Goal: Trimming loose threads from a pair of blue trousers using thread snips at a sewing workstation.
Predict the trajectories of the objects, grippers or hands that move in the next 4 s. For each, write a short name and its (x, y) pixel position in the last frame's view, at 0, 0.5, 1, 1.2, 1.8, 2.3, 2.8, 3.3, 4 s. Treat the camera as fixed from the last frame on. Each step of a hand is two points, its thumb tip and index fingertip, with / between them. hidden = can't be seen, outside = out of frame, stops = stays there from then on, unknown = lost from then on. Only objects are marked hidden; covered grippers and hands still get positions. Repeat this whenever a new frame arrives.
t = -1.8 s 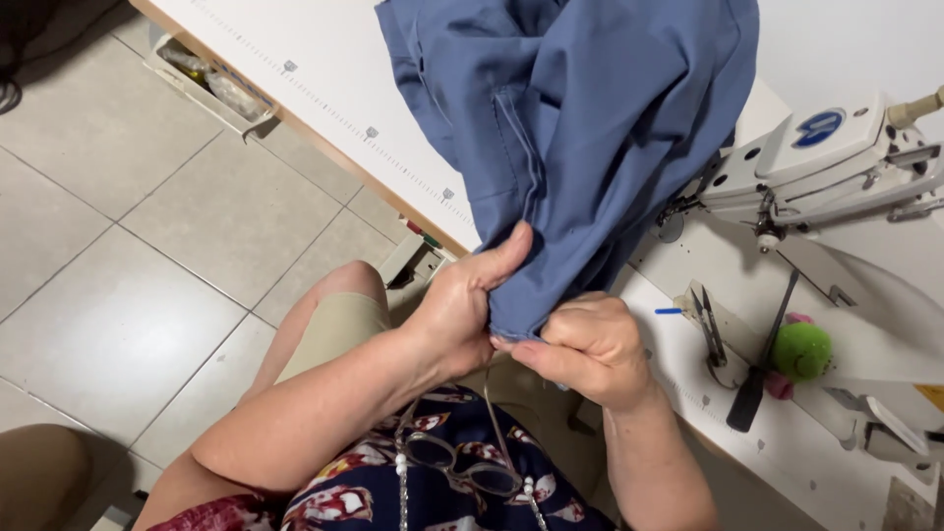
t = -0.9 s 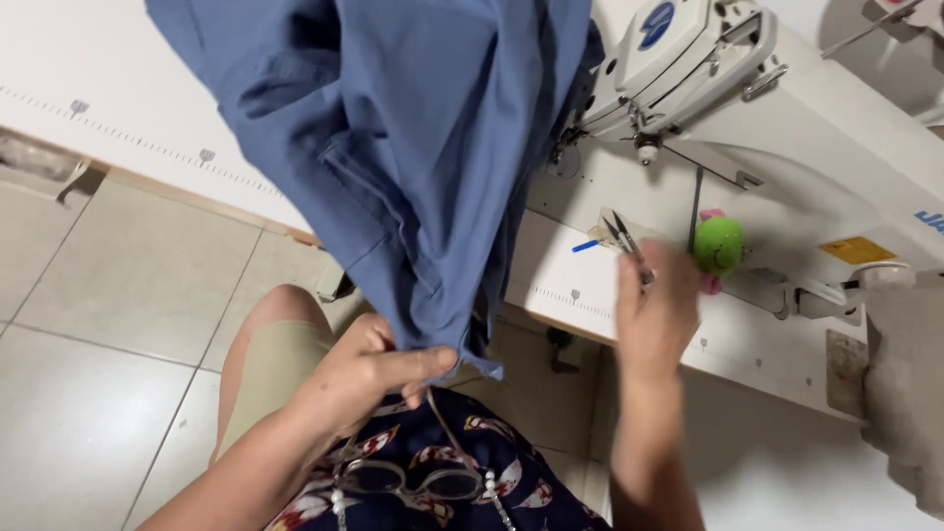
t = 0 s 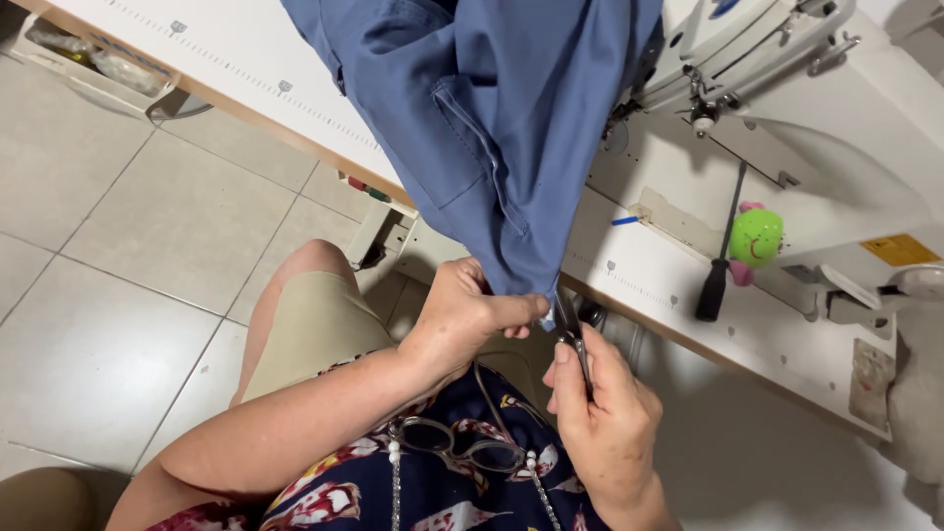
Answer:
blue trousers: (487, 89) (484, 91) (498, 96) (499, 97) (498, 101) (496, 89) (505, 93) stops
black metal thread snips: (572, 333) (577, 342) (607, 330) (609, 326) (606, 313) (612, 293) (625, 312) (636, 325) (625, 322)
left hand: (546, 304)/(533, 304) (555, 305)/(531, 323) (581, 315)/(515, 345) (579, 320)/(512, 348) (566, 328)/(504, 356) (534, 288)/(528, 280) (611, 300)/(584, 255) (606, 311)/(584, 299) (589, 307)/(560, 327)
right hand: (566, 353)/(573, 327) (570, 355)/(571, 339) (599, 341)/(585, 354) (598, 333)/(600, 319) (596, 321)/(586, 344) (609, 299)/(620, 277) (619, 305)/(634, 296) (623, 321)/(634, 324) (613, 319)/(624, 321)

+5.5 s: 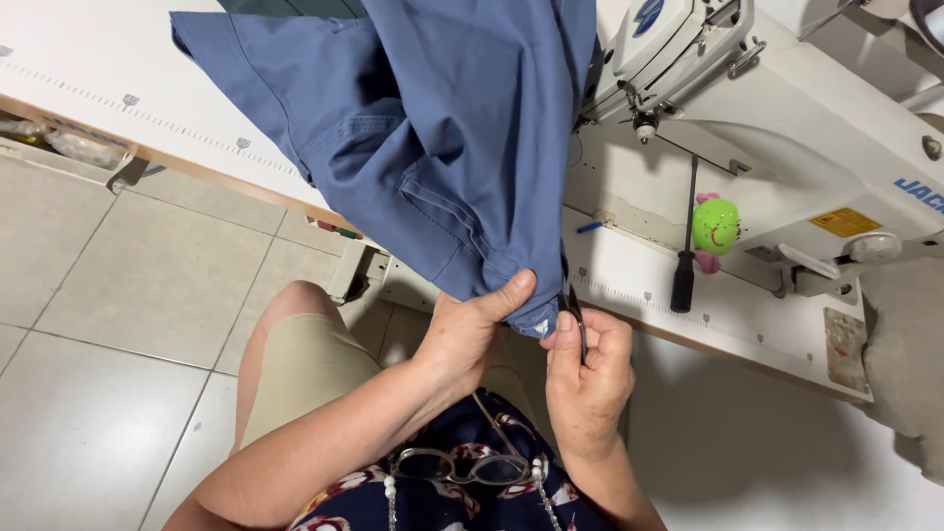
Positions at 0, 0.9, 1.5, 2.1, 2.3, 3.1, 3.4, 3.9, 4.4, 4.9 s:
blue trousers: (435, 125) (431, 129) (431, 129) (419, 116) (420, 121) (421, 122) (417, 118) (423, 120) (424, 114) (433, 104)
black metal thread snips: (575, 313) (576, 318) (575, 314) (564, 316) (558, 323) (562, 313) (566, 307) (567, 299) (661, 266) (629, 264)
left hand: (529, 278)/(511, 244) (548, 301)/(521, 270) (540, 301)/(526, 284) (516, 278)/(495, 236) (520, 284)/(493, 240) (531, 298)/(496, 257) (539, 300)/(496, 327) (529, 306)/(509, 276) (510, 290)/(490, 259) (520, 284)/(524, 261)
right hand: (566, 320)/(576, 318) (565, 322)/(570, 320) (565, 318)/(570, 316) (556, 327)/(553, 307) (550, 337)/(547, 328) (555, 320)/(556, 317) (561, 316)/(561, 312) (561, 309)/(562, 301) (646, 272)/(661, 277) (516, 303)/(546, 315)

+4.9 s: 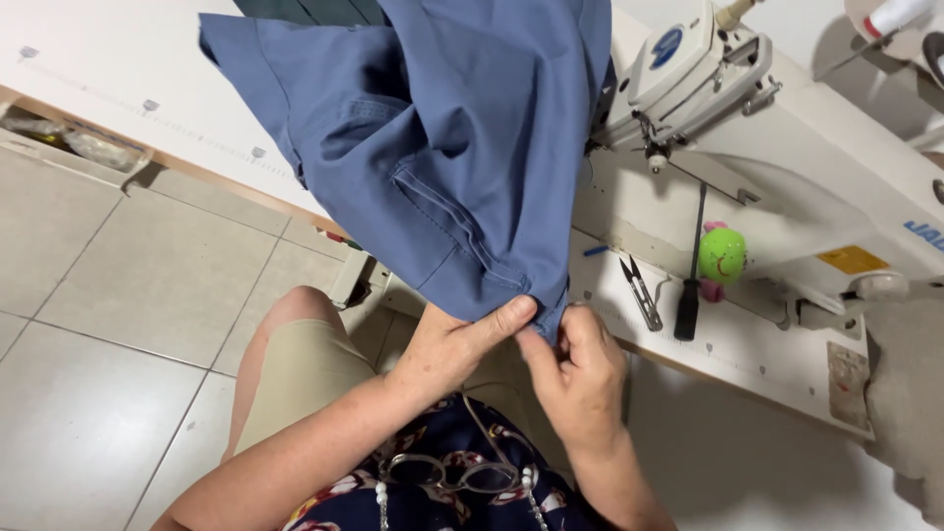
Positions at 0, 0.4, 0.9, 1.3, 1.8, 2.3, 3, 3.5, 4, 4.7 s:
blue trousers: (450, 125) (448, 116) (444, 100) (433, 106) (433, 115) (456, 98) (425, 109) (426, 97) (440, 106) (443, 94)
left hand: (528, 309)/(532, 285) (528, 290)/(515, 308) (480, 250)/(477, 253) (454, 283)/(452, 288) (458, 283)/(370, 273) (285, 46)/(292, 43) (406, 249)/(403, 246) (484, 249)/(461, 273) (474, 218)/(414, 237) (508, 226)/(461, 238)
right hand: (522, 326)/(551, 339) (525, 331)/(561, 344) (535, 291)/(560, 302) (508, 299)/(523, 320) (437, 319)/(475, 316) (606, 154)/(588, 200) (455, 260)/(455, 250) (505, 260)/(494, 265) (523, 223)/(514, 235) (547, 227)/(529, 244)

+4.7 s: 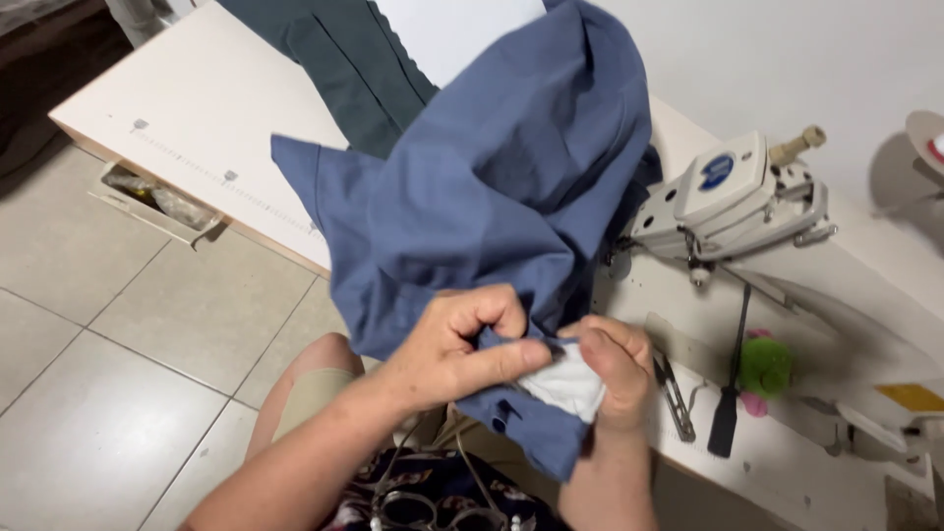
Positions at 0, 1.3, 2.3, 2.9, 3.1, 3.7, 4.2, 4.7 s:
black metal thread snips: (674, 398) (594, 420) (593, 377) (588, 371) (584, 371) (582, 374) (579, 374) (570, 355)
left hand: (544, 349)/(496, 352) (611, 359)/(570, 353) (567, 324)/(559, 339) (557, 342)/(561, 334) (553, 342)/(555, 335) (549, 332)/(555, 327) (555, 336)/(561, 336) (555, 340)/(553, 340)
right hand: (582, 339)/(562, 351) (587, 435)/(561, 402) (578, 376)/(574, 359) (573, 362)/(584, 354) (569, 363)/(578, 356) (567, 363)/(577, 356) (569, 359)/(579, 355) (563, 359)/(575, 373)

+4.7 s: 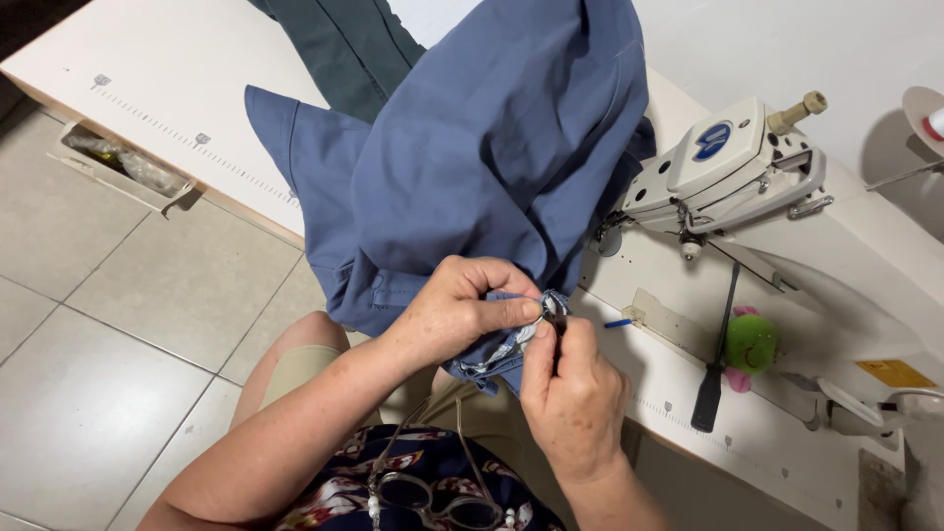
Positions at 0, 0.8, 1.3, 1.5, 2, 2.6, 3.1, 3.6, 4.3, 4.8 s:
blue trousers: (472, 174) (471, 180) (474, 189) (472, 193) (463, 239) (453, 252) (460, 244) (455, 252) stops
black metal thread snips: (555, 324) (592, 329) (594, 329) (606, 374) (538, 496) (539, 497) (531, 461) (541, 451) (543, 450) (545, 443)
left hand: (539, 308)/(537, 309) (539, 331)/(513, 318) (526, 346)/(490, 358) (529, 440)/(520, 435) (488, 437)/(474, 434) (484, 408)/(489, 410) (519, 428)/(508, 421) (529, 432)/(510, 431) (528, 440)/(508, 419) (528, 435)/(518, 433)
right hand: (547, 328)/(559, 343) (555, 337)/(554, 338) (566, 319)/(565, 338) (549, 370)/(571, 371) (506, 442)/(519, 455) (509, 482)/(506, 470) (512, 481)/(501, 490) (528, 468)/(511, 478) (529, 470)/(534, 499) (529, 457)/(542, 493)

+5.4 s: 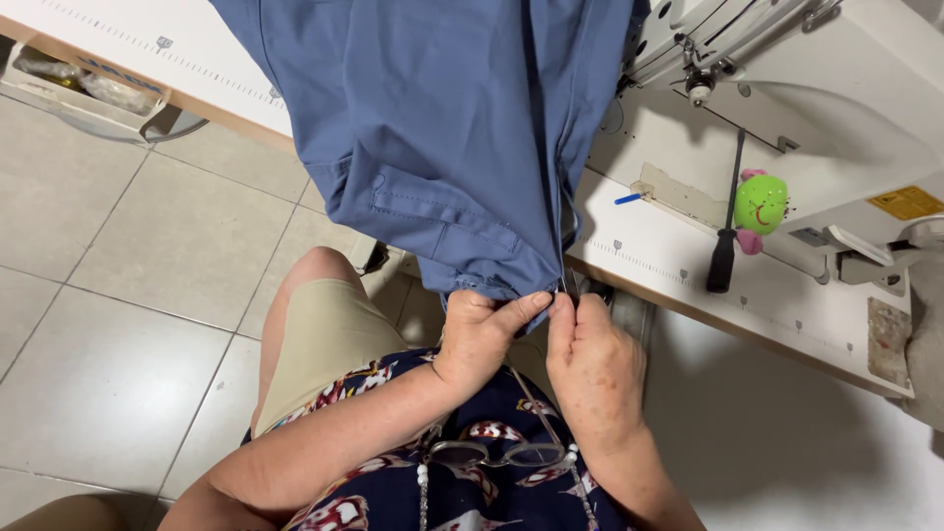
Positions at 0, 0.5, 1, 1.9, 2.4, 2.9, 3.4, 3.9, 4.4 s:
black metal thread snips: (569, 288) (568, 287) (565, 283) (565, 286) (588, 296) (581, 284) (558, 281) (571, 277) (573, 278)
left hand: (543, 297)/(537, 311) (541, 300)/(520, 324) (542, 281)/(539, 285) (544, 285)/(543, 276) (560, 294)/(558, 312) (540, 305)/(551, 293) (535, 268)/(528, 292) (540, 271)/(539, 274) (555, 278)/(541, 282)
right hand: (562, 302)/(576, 328) (559, 303)/(573, 330) (561, 302)/(566, 302) (561, 300)/(561, 316) (582, 312)/(580, 310) (576, 302)/(580, 320) (553, 298)/(559, 304) (566, 297)/(570, 308) (568, 297)/(570, 304)

